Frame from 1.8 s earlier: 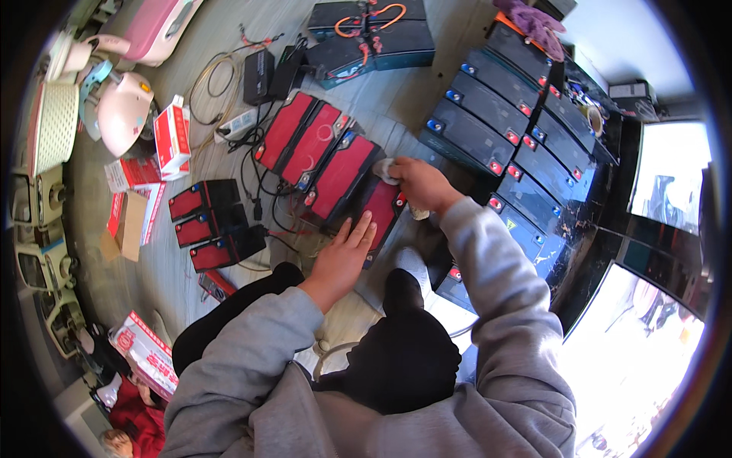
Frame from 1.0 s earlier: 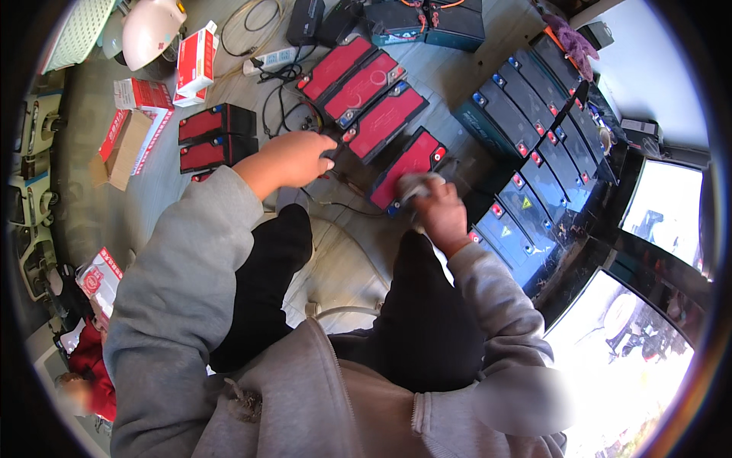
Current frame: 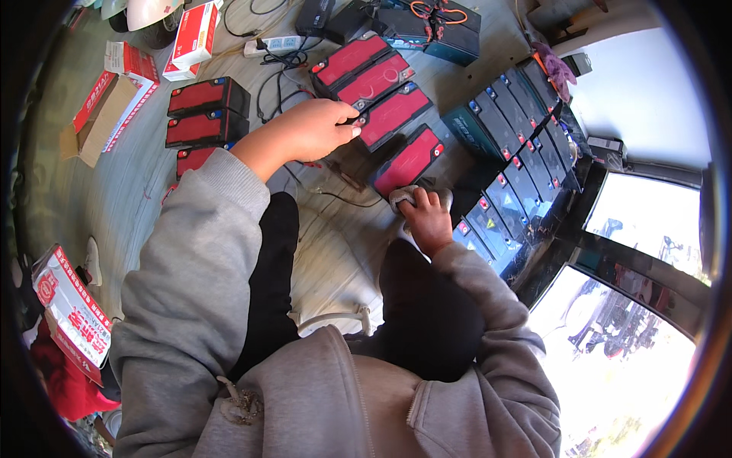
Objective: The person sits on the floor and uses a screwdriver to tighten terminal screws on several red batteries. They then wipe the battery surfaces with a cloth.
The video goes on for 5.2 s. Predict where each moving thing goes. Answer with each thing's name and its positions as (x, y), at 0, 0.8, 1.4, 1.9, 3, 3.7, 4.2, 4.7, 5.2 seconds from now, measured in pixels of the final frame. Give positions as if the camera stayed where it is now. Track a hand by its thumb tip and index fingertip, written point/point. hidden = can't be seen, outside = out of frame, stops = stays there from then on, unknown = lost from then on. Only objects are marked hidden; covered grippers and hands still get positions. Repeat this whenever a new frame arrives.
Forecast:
red-topped black battery: (406, 161) (406, 161) (411, 155) (402, 163) (374, 181) (361, 182) (351, 179) (351, 179) (421, 177)
grey wiping cloth: (412, 197) (403, 212) (392, 187) (446, 136) (411, 161) (423, 158) (426, 167) (410, 164) (431, 216)
left hand: (356, 134)/(352, 119) (345, 119)/(343, 110) (342, 120)/(339, 113) (371, 193)/(355, 192) (374, 202)/(355, 215) (369, 205)/(360, 214) (344, 190)/(345, 194) (336, 182)/(338, 182) (388, 221)/(390, 168)
right hand: (408, 217)/(400, 205) (404, 233)/(398, 223) (399, 202)/(395, 199) (447, 148)/(442, 138) (415, 178)/(407, 177) (410, 173)/(400, 173) (389, 188)/(379, 191) (420, 176)/(409, 178) (437, 217)/(441, 200)

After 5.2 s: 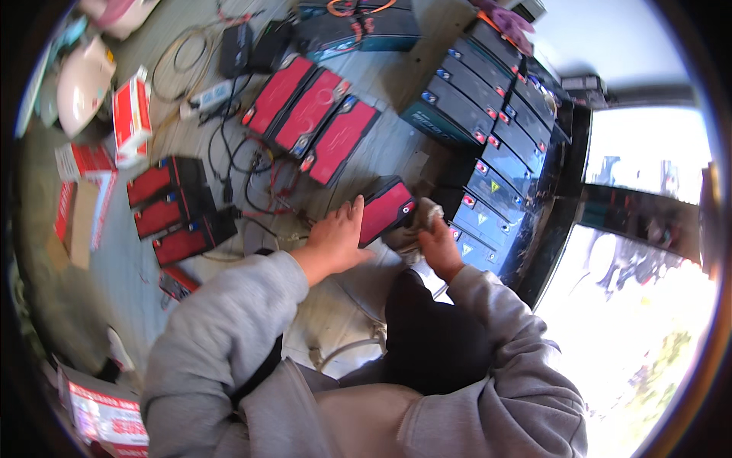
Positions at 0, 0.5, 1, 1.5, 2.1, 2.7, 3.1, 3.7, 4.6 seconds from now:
red-topped black battery: (383, 211) (415, 195) (429, 225) (400, 232) (355, 242) (328, 261) (344, 250) (306, 227) (301, 238)
grey wiping cloth: (416, 227) (405, 208) (432, 213) (447, 210) (422, 215) (367, 236) (368, 255) (349, 243) (360, 232)
left hand: (371, 250)/(357, 194) (396, 220)/(372, 175) (394, 221)/(386, 197) (392, 200)/(387, 187) (361, 255)/(326, 224) (336, 285)/(303, 249) (334, 274)/(299, 233) (289, 248)/(261, 231) (281, 255)/(256, 240)
right hand: (422, 226)/(423, 206) (399, 219)/(398, 200) (430, 227)/(430, 210) (448, 220)/(448, 199) (425, 237)/(419, 213) (342, 258)/(339, 249) (379, 260)/(376, 247) (305, 253)/(303, 246) (323, 238)/(320, 234)

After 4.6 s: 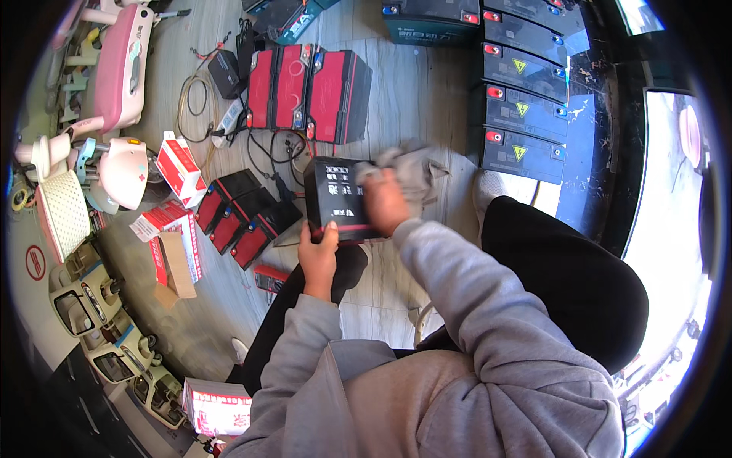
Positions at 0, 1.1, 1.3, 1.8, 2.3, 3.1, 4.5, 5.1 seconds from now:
red-topped black battery: (340, 200) (337, 197) (334, 198) (353, 190) (380, 172) stops
grey wiping cloth: (406, 173) (408, 191) (411, 182) (419, 177) (442, 179) (423, 181) (443, 176) (430, 174)
left hand: (332, 223)/(312, 217) (291, 203)/(305, 209) (286, 201)/(299, 208) (307, 192)/(323, 199) (334, 151)/(344, 168) (382, 183)/(322, 154) (380, 184)/(320, 156) (376, 194)/(343, 146)
right hand: (370, 192)/(367, 189) (389, 203)/(379, 202) (371, 177)/(365, 174) (397, 167)/(390, 168) (427, 169)/(423, 169) (430, 171)/(421, 160) (423, 184)/(423, 178) (424, 166)/(417, 162)

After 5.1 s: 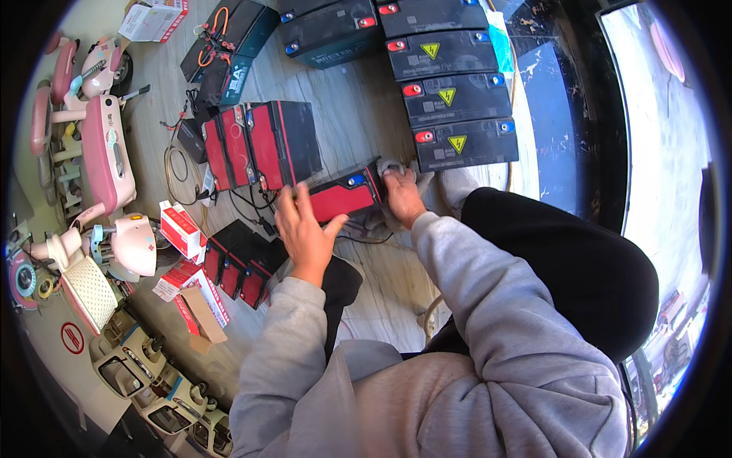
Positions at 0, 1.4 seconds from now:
grey wiping cloth: (396, 183) (384, 195)
left hand: (341, 220)/(296, 187) (343, 208)/(315, 196)
right hand: (385, 178)/(381, 174) (358, 204)/(358, 195)

